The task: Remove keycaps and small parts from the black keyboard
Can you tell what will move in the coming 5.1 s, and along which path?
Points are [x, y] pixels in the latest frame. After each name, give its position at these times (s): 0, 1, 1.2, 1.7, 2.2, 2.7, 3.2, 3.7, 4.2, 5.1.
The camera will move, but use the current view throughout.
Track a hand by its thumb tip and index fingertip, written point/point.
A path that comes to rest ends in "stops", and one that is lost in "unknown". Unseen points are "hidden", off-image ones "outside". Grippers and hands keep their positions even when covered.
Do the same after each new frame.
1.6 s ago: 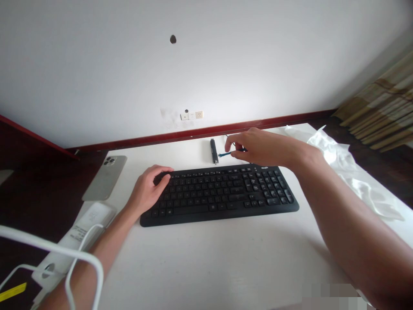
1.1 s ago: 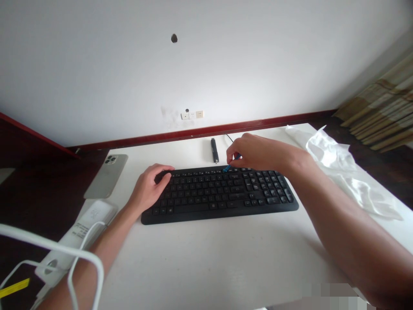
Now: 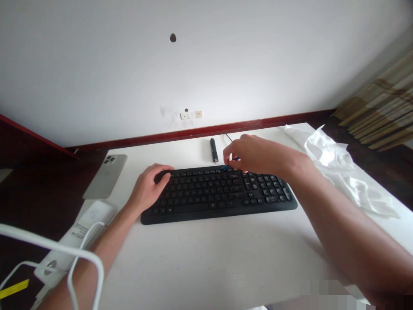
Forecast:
small blue brush: [232, 162] [233, 163] [231, 163] [236, 159] [273, 141] [272, 158] stops
black keycap puller tool: [214, 150] [214, 150] [214, 150] [214, 150] [214, 150] [214, 150] [214, 150] [206, 144] [175, 170] [173, 174]
left hand: [169, 173]/[174, 171] [169, 173]/[174, 171] [169, 173]/[174, 171] [169, 173]/[173, 171] [167, 173]/[172, 171] [163, 172]/[169, 171] [158, 170]/[164, 169] [159, 170]/[164, 169] [158, 173]/[160, 181] [171, 180]/[167, 186]
right hand: [234, 162]/[229, 166] [232, 164]/[229, 166] [230, 164]/[229, 169] [239, 158]/[233, 162] [277, 141]/[273, 143] [274, 152]/[272, 153] [213, 148]/[219, 145] [209, 149]/[207, 145] [180, 176]/[174, 170] [172, 188]/[177, 177]

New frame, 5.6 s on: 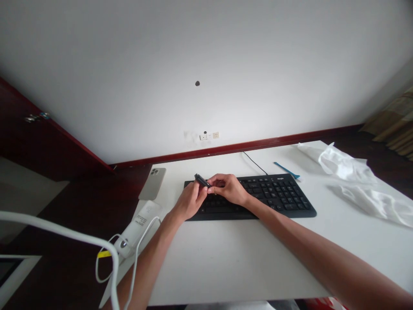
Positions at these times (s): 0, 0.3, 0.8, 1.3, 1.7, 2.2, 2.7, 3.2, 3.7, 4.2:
left hand: [206, 188]/[207, 184] [207, 184]/[208, 183] [205, 183]/[204, 185] [200, 178]/[200, 178] [201, 177]/[202, 174] [202, 178]/[203, 175] [202, 178]/[203, 175] [196, 175]/[198, 175] [201, 178]/[202, 179] [207, 182]/[207, 181]
right hand: [207, 192]/[207, 186] [209, 190]/[208, 185] [206, 189]/[205, 186] [208, 185]/[207, 190] [211, 178]/[210, 185] [210, 181]/[207, 188] [212, 185]/[207, 190] [212, 183]/[206, 188] [208, 188]/[208, 190] [206, 191]/[211, 193]

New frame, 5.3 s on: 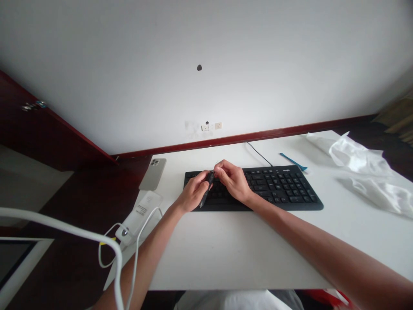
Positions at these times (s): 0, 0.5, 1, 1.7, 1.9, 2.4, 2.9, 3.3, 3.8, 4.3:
black keycap puller tool: [207, 187] [208, 181] [206, 176] [204, 178] [205, 178] [206, 178] [200, 178] [196, 182] [196, 180] [199, 178]
left hand: [210, 180]/[214, 182] [213, 178]/[215, 182] [211, 176]/[214, 178] [206, 174]/[214, 177] [208, 175]/[215, 177] [209, 176]/[216, 178] [201, 170]/[209, 174] [199, 167]/[206, 170] [195, 163]/[206, 170] [198, 166]/[201, 161]
right hand: [216, 168]/[217, 174] [215, 169]/[214, 174] [217, 169]/[215, 168] [219, 168]/[215, 169] [219, 167]/[216, 171] [219, 166]/[216, 171] [215, 175]/[213, 172] [211, 187]/[206, 181] [209, 195]/[199, 185] [206, 186]/[208, 182]

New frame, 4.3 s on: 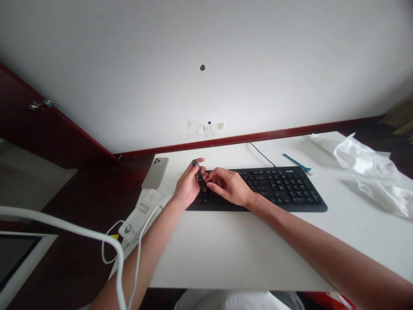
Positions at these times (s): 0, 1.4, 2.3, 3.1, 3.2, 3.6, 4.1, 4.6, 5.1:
left hand: [200, 165]/[203, 160] [208, 173]/[203, 162] [207, 173]/[201, 167] [207, 173]/[204, 163] [207, 174]/[205, 164] [206, 176]/[205, 166] [205, 173]/[202, 162] [191, 160]/[196, 158] [191, 160]/[196, 163]
right hand: [208, 185]/[210, 182] [207, 184]/[216, 185] [208, 185]/[217, 187] [209, 181]/[218, 184] [209, 181]/[218, 184] [207, 185]/[216, 188] [210, 181]/[220, 187] [213, 181]/[223, 188] [213, 181]/[224, 188]

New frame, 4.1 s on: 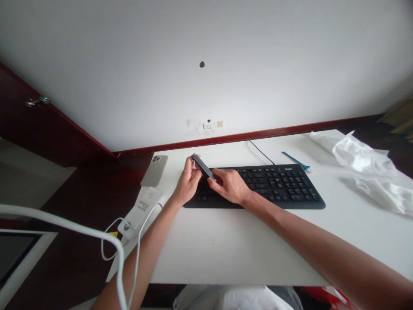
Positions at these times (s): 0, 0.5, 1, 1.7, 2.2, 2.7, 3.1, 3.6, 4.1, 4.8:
black keycap puller tool: [204, 168] [204, 169] [204, 168] [205, 170] [218, 161] [249, 148] [301, 138] [307, 142] [303, 142] [223, 148]
black keyboard: [254, 186] [254, 186] [254, 186] [254, 186] [254, 186] [254, 186] [249, 186] [267, 187] [271, 190] [265, 188]
left hand: [204, 170]/[201, 159] [190, 157]/[195, 155] [190, 157]/[195, 161] [192, 159]/[197, 161] [203, 168]/[203, 164] [213, 205]/[211, 165] [211, 211]/[216, 171] [225, 214]/[227, 173] [217, 182]/[216, 165] [196, 172]/[201, 171]
right hand: [210, 179]/[219, 184] [212, 178]/[222, 185] [212, 178]/[223, 185] [212, 180]/[213, 182] [220, 163]/[219, 159] [235, 147]/[231, 147] [284, 137]/[279, 135] [291, 142]/[289, 138] [285, 142]/[285, 137] [211, 156]/[212, 161]

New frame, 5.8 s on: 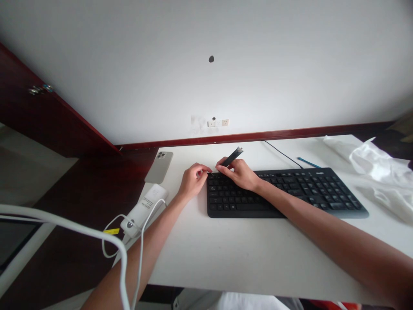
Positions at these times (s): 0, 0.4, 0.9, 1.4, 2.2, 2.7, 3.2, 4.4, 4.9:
black keycap puller tool: [230, 158] [230, 161] [228, 166] [227, 157] [228, 161] [224, 169] [219, 164] [220, 159] [221, 155]
left hand: [204, 173]/[211, 173] [204, 174]/[211, 174] [204, 174]/[210, 175] [206, 175]/[213, 174] [206, 178]/[210, 177] [208, 177]/[211, 176] [209, 177]/[211, 178] stops
right hand: [218, 167]/[217, 170] [218, 169]/[217, 173] [216, 173]/[215, 174] [216, 166]/[217, 172] [215, 170]/[217, 177] [217, 180]/[212, 177] [214, 177]/[211, 175] [212, 173]/[214, 171] [213, 171]/[214, 170]

